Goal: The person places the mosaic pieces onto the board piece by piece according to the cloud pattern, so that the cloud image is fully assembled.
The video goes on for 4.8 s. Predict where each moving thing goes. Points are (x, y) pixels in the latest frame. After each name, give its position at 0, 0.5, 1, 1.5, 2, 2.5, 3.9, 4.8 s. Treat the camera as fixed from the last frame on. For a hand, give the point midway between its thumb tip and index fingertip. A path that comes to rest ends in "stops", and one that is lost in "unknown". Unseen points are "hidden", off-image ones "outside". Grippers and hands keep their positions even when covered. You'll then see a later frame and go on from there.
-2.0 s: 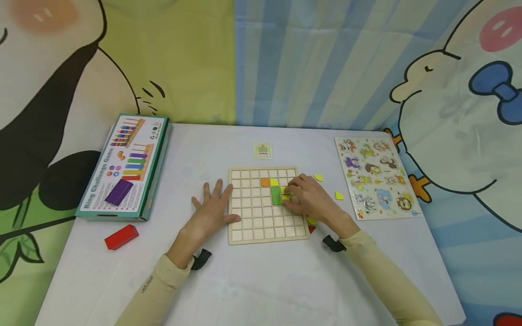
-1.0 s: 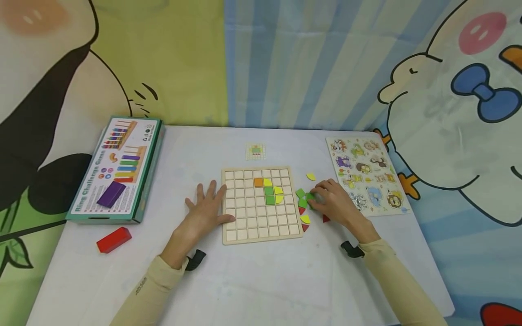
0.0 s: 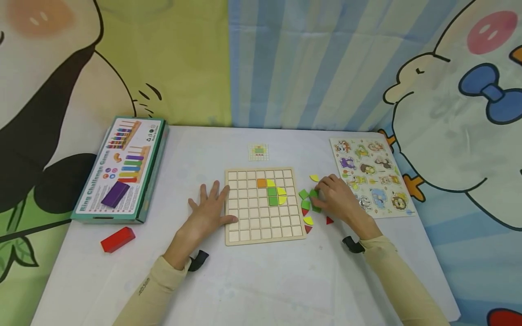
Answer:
green square tile: (314, 194) (290, 191) (267, 191) (263, 192) stops
green square tile: (316, 208) hidden hidden hidden hidden hidden (317, 206) (272, 198)
right hand: (312, 196) (289, 193) (265, 192) (261, 193) (268, 193) (295, 195) (316, 209) (271, 200)

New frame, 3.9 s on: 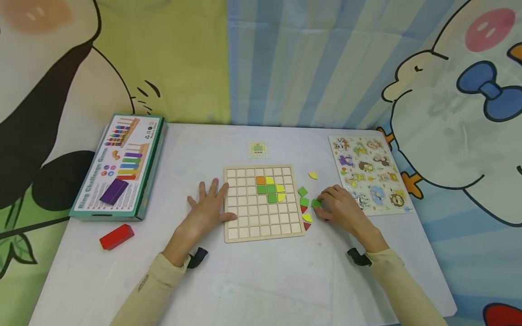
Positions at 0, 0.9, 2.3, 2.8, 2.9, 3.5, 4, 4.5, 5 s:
green square tile: (316, 204) (271, 196) (263, 199) stops
right hand: (315, 206) (270, 197) (285, 196) (308, 192) (312, 190) (330, 193) stops

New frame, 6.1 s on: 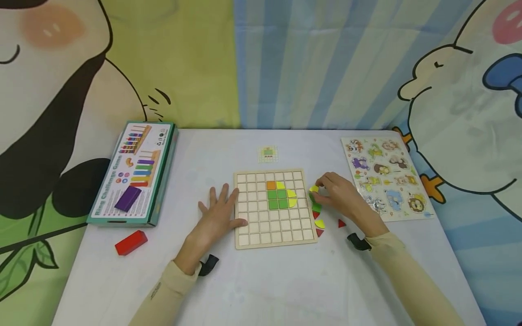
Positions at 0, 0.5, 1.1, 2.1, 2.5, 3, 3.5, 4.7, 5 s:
yellow quarter-circle tile: (314, 189) (272, 185) (261, 186) stops
green square tile: (314, 196) (314, 196) (314, 196) (314, 196) (314, 196) (314, 196) (317, 195) (305, 192) (289, 193)
right hand: (313, 192) (272, 186) (261, 187) (272, 187) (301, 190) (315, 200) (317, 198) (304, 195) (289, 195)

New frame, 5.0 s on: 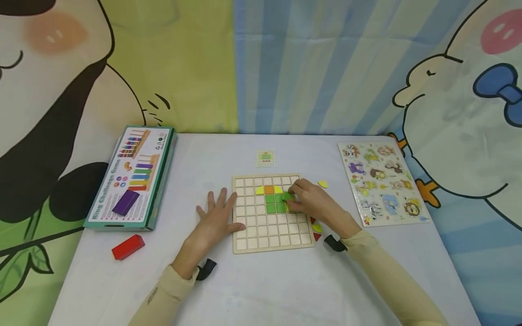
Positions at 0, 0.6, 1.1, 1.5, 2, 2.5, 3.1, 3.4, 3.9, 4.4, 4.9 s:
green square tile: (286, 197) (260, 198) stops
green square tile: (313, 211) (313, 211) (313, 211) (313, 211) (313, 211) (313, 211) (313, 211) (313, 210) (313, 210) (315, 204) (283, 203)
right hand: (286, 199) (262, 200) (260, 201) (259, 202) (259, 202) (279, 197) (312, 206) (315, 213) (315, 213) (316, 207) (283, 205)

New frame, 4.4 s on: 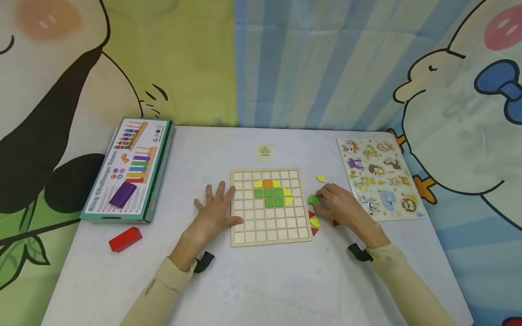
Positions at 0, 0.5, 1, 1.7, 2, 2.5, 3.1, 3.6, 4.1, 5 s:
green square tile: (313, 199) (281, 198) (260, 202) stops
right hand: (314, 202) (281, 200) (260, 203) (258, 205) (267, 201) (304, 198) (317, 217) stops

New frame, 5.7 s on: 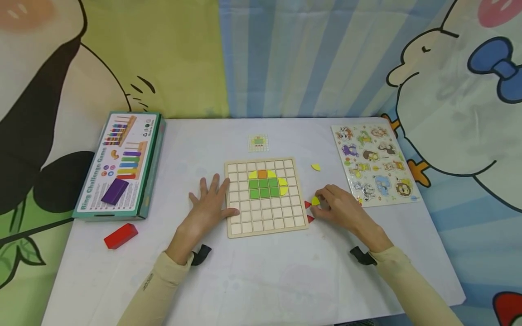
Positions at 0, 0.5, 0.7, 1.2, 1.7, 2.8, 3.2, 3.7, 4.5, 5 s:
yellow quarter-circle tile: (316, 201) (279, 187) (264, 184) (245, 184) stops
right hand: (313, 204) (277, 189) (262, 185) (243, 186) (241, 186) (241, 186) (242, 187) (250, 185) (307, 168) (317, 169)

